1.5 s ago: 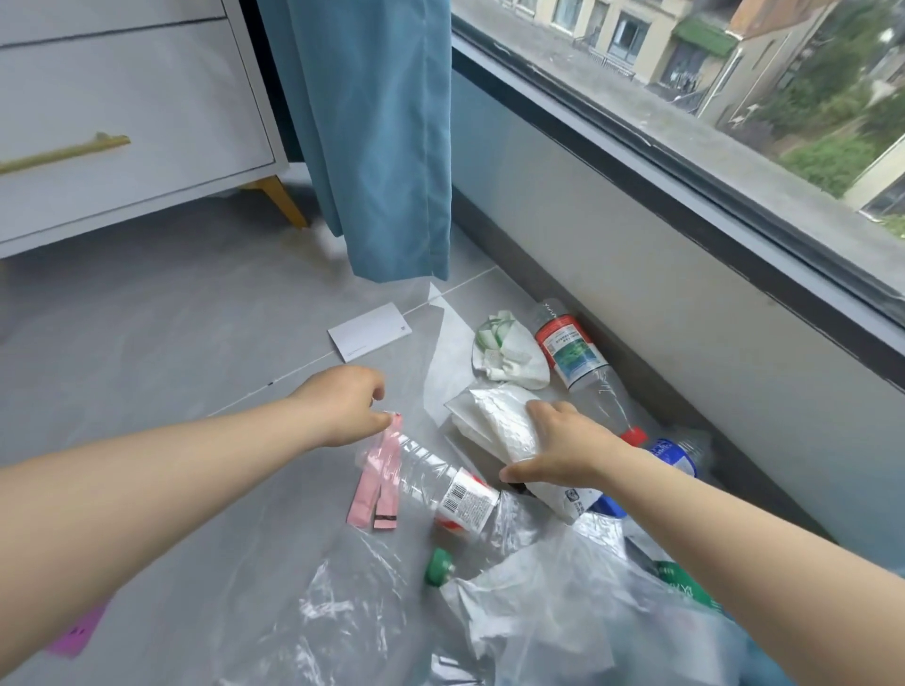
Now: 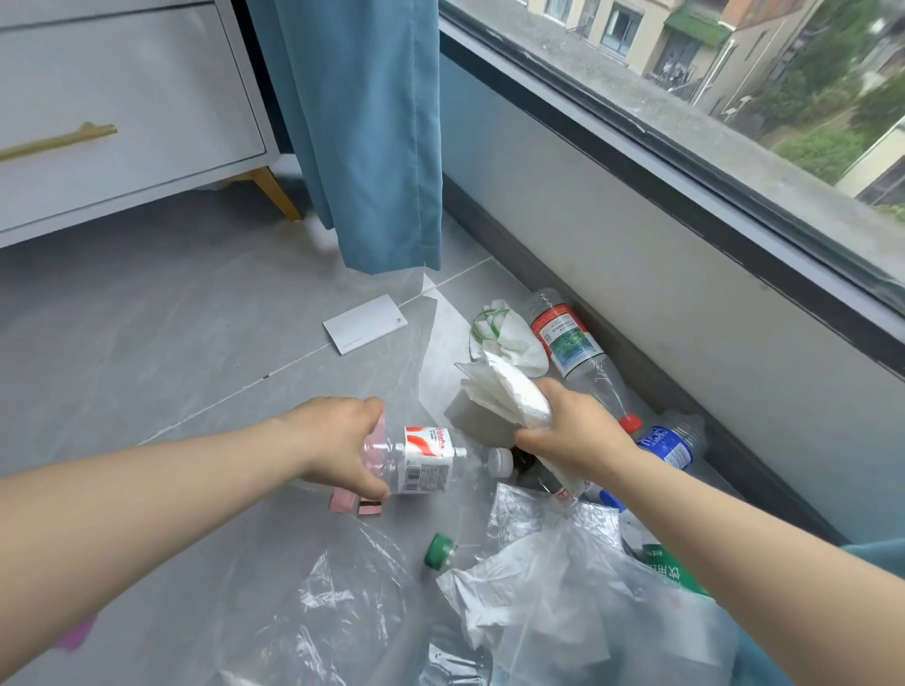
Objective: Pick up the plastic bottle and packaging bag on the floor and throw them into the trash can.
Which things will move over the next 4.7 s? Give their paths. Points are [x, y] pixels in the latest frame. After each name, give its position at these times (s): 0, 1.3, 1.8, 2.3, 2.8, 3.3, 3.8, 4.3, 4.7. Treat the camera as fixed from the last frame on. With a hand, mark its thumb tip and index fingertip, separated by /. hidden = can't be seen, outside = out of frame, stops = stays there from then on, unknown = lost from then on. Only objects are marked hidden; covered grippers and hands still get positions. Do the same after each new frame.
clear bottle with white cap and red-white label: [417, 461] [335, 8] hidden hidden hidden hidden hidden hidden hidden
folded white packaging bag: [512, 407] outside hidden hidden hidden hidden hidden hidden hidden
left hand: [388, 488]/[371, 428] outside unknown
right hand: [520, 430]/[523, 387] outside unknown

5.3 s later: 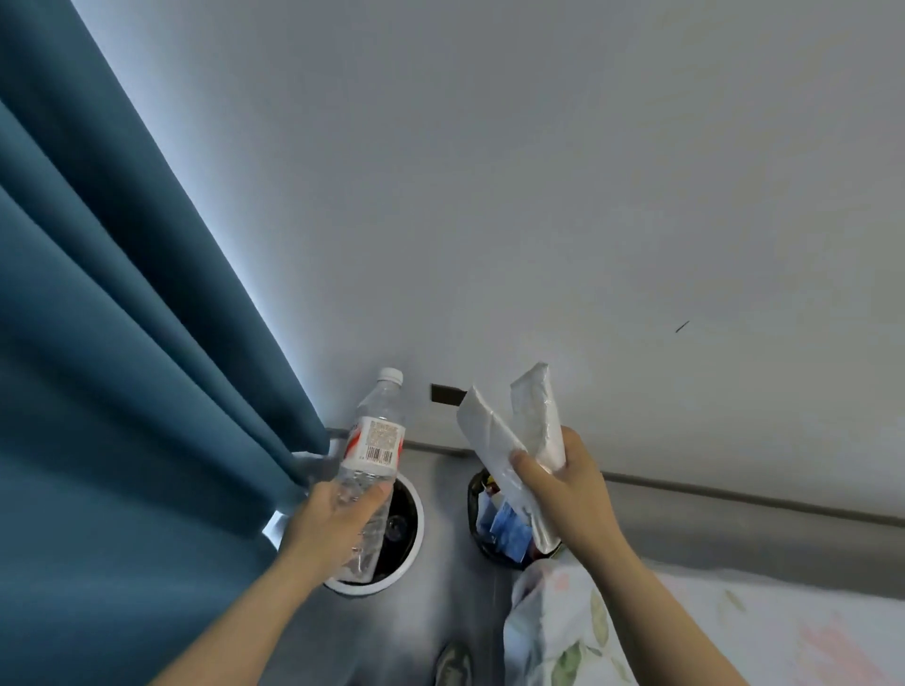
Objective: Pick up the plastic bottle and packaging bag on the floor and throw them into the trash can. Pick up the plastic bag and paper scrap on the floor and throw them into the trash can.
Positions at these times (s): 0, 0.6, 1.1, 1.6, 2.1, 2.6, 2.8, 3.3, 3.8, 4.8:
clear bottle with white cap and red-white label: [369, 467] [351, 537] [351, 547] [360, 542] stops
folded white packaging bag: [519, 446] [471, 486] [473, 513] [504, 505] [521, 486] [502, 510] [497, 510] [493, 511] [493, 511] hidden
left hand: [387, 478]/[373, 502] [366, 521]/[344, 537] [365, 534]/[340, 543] [426, 520]/[411, 515] [454, 520]/[441, 512] [449, 525]/[440, 516] [447, 524]/[438, 515] [438, 509]/[431, 500] [381, 506]/[373, 495] outside
right hand: [515, 449]/[532, 436] [466, 487]/[482, 477] [468, 518]/[482, 510] [498, 512]/[515, 508] [516, 495]/[532, 487] [478, 524]/[508, 501] [488, 518]/[508, 503] [490, 520]/[492, 507] [447, 501]/[448, 476] [84, 538]/[22, 512]

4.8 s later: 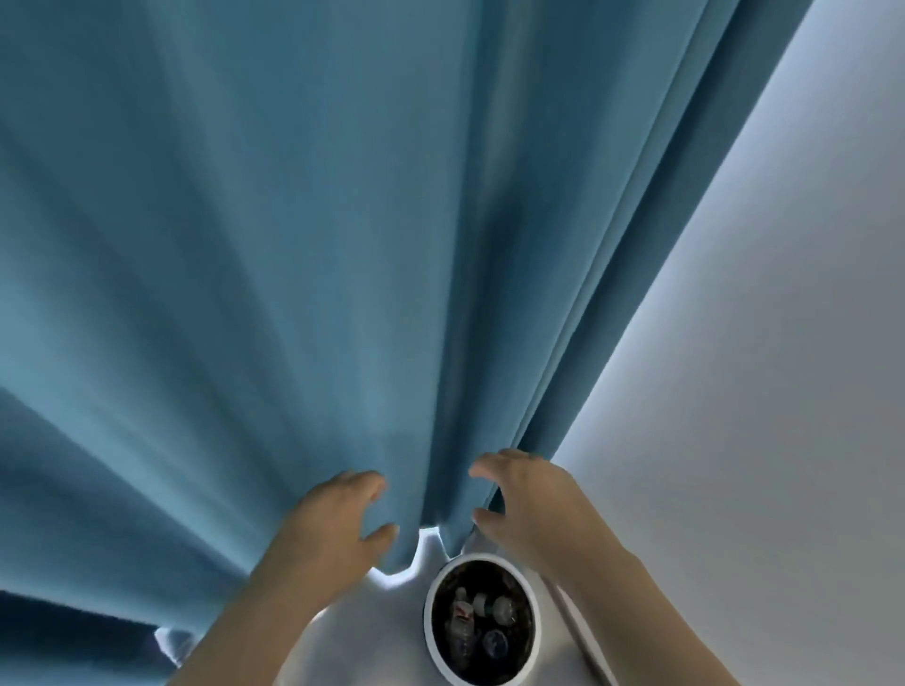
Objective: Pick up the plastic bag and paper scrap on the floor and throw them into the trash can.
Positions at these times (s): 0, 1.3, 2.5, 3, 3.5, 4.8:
left hand: [397, 515]/[389, 487] outside outside outside outside outside
right hand: [474, 499]/[461, 457] outside outside outside outside outside

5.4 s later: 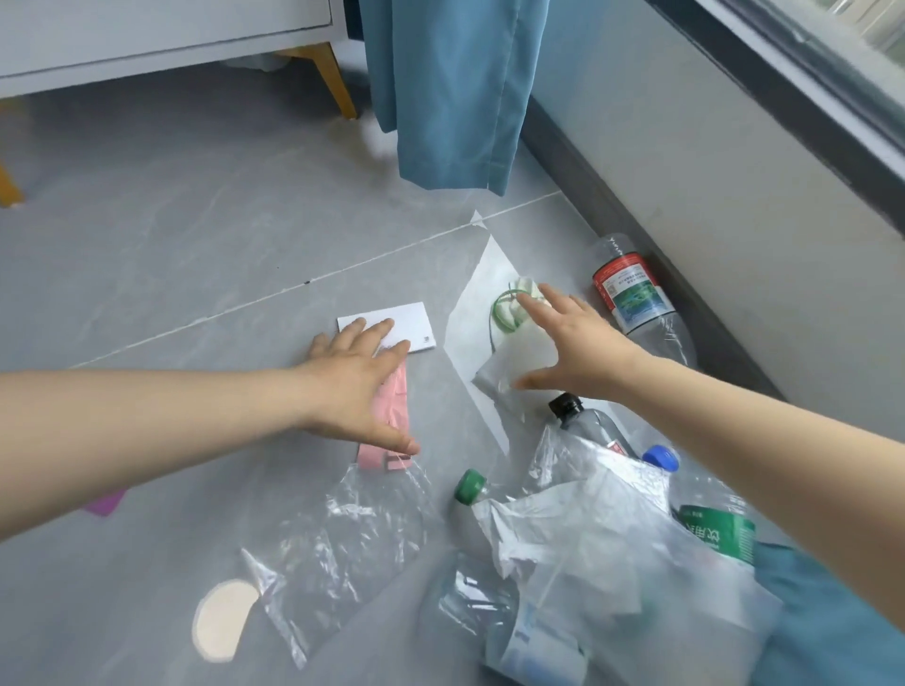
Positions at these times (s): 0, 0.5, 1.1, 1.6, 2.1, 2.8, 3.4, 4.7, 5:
bunch of translucent plastic bags: [615, 566] [651, 586] [393, 595] [330, 596] [352, 516] [373, 438] [367, 439] [378, 423] [387, 309]
crumpled white and green paper scrap with film: [519, 348] [528, 350] [528, 350] [528, 350] [522, 350] [511, 360] [483, 371] [512, 351] [566, 244]
white paper card: [392, 328] [387, 330] [387, 330] [387, 330] [387, 330] [410, 332] hidden hidden hidden
pink strip wrappers: [390, 413] [390, 413] [390, 413] [390, 413] [385, 357] [400, 342] hidden hidden hidden
left hand: [421, 445]/[409, 337] [601, 544]/[558, 451] [346, 528]/[348, 515] [349, 578]/[416, 420] [374, 495]/[419, 357] [391, 424]/[418, 335] [382, 428]/[366, 353] [374, 364]/[363, 334] [393, 256]/[371, 217]
right hand: [513, 385]/[518, 289] [605, 404]/[618, 318] [561, 393]/[567, 310] [543, 417]/[541, 331] [525, 405]/[520, 288] [521, 408]/[497, 297] [489, 412]/[461, 326] [500, 365]/[493, 336] [548, 249]/[551, 226]

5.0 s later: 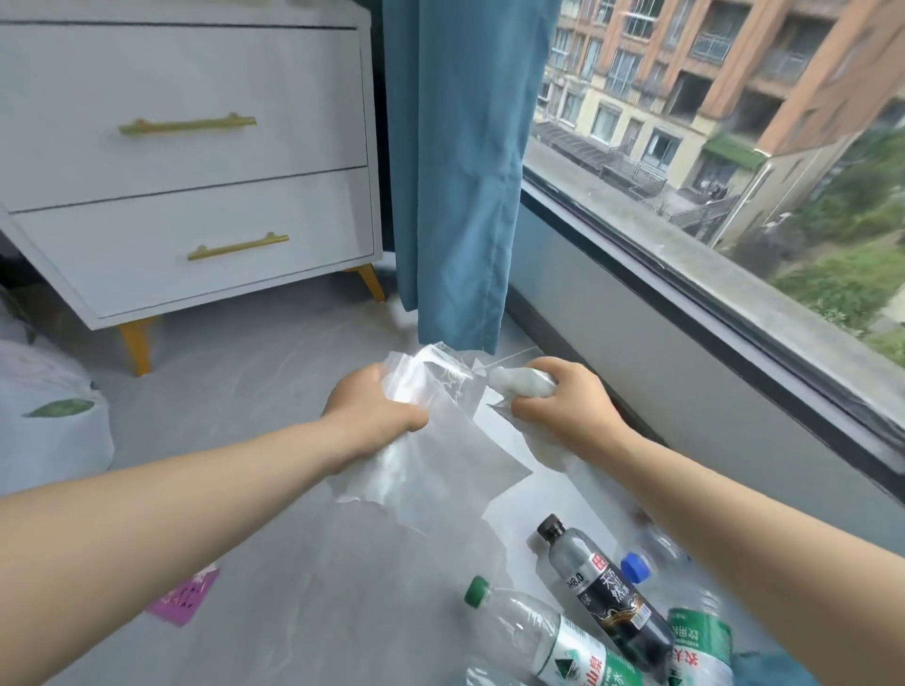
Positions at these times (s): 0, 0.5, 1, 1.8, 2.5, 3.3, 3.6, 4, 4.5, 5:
bunch of translucent plastic bags: [424, 446] [410, 338] [421, 358] hidden hidden hidden hidden hidden hidden hidden
crumpled white and green paper scrap with film: [529, 396] [534, 269] [558, 331] hidden hidden hidden hidden hidden hidden hidden
left hand: [422, 412]/[409, 388] [400, 305]/[383, 287] [409, 350]/[397, 327] unknown
right hand: [514, 403]/[514, 390] [511, 256]/[516, 251] [542, 318]/[542, 306] unknown

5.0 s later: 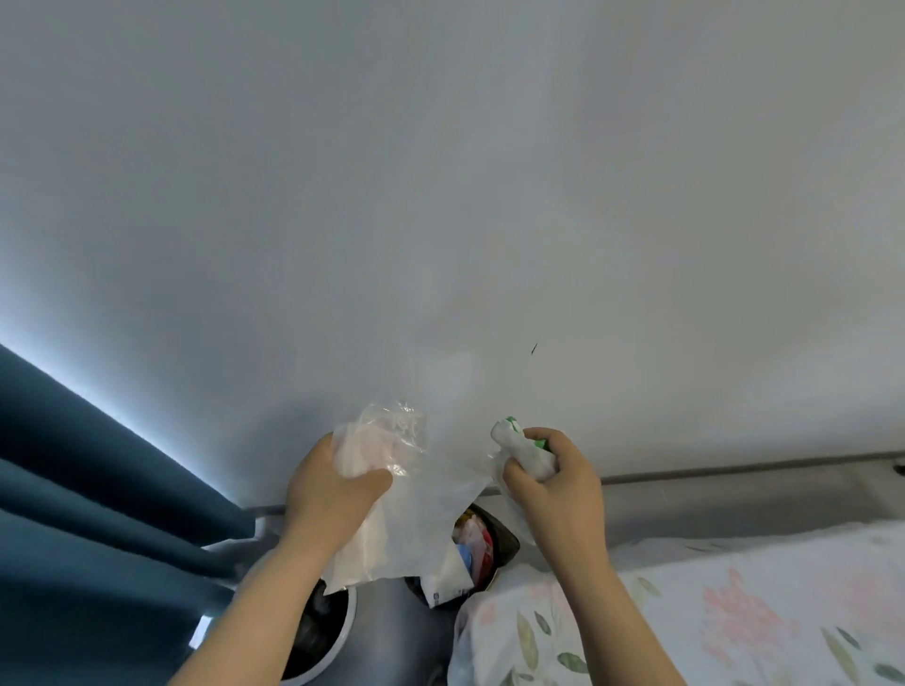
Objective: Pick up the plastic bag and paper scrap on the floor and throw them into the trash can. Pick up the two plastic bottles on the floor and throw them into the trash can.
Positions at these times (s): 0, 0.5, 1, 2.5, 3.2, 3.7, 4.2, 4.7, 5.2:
bunch of translucent plastic bags: [399, 495] [409, 547] [426, 566] [436, 558] [439, 561] [439, 561] [439, 561] [439, 561] hidden
crumpled white and green paper scrap with film: [520, 455] [498, 507] [492, 527] [461, 548] [462, 537] [462, 537] hidden hidden hidden
left hand: [385, 472]/[371, 452] [397, 523]/[381, 506] [419, 543]/[400, 529] [431, 544]/[421, 520] [424, 538]/[423, 527] [392, 517]/[396, 508] [315, 506]/[319, 482] [182, 527]/[175, 503] outside
right hand: [509, 458]/[514, 442] [495, 509]/[499, 493] [484, 530]/[493, 518] [451, 551]/[471, 536] [461, 549]/[471, 530] [438, 520]/[441, 497] [377, 501]/[375, 479] [233, 481]/[216, 461] outside

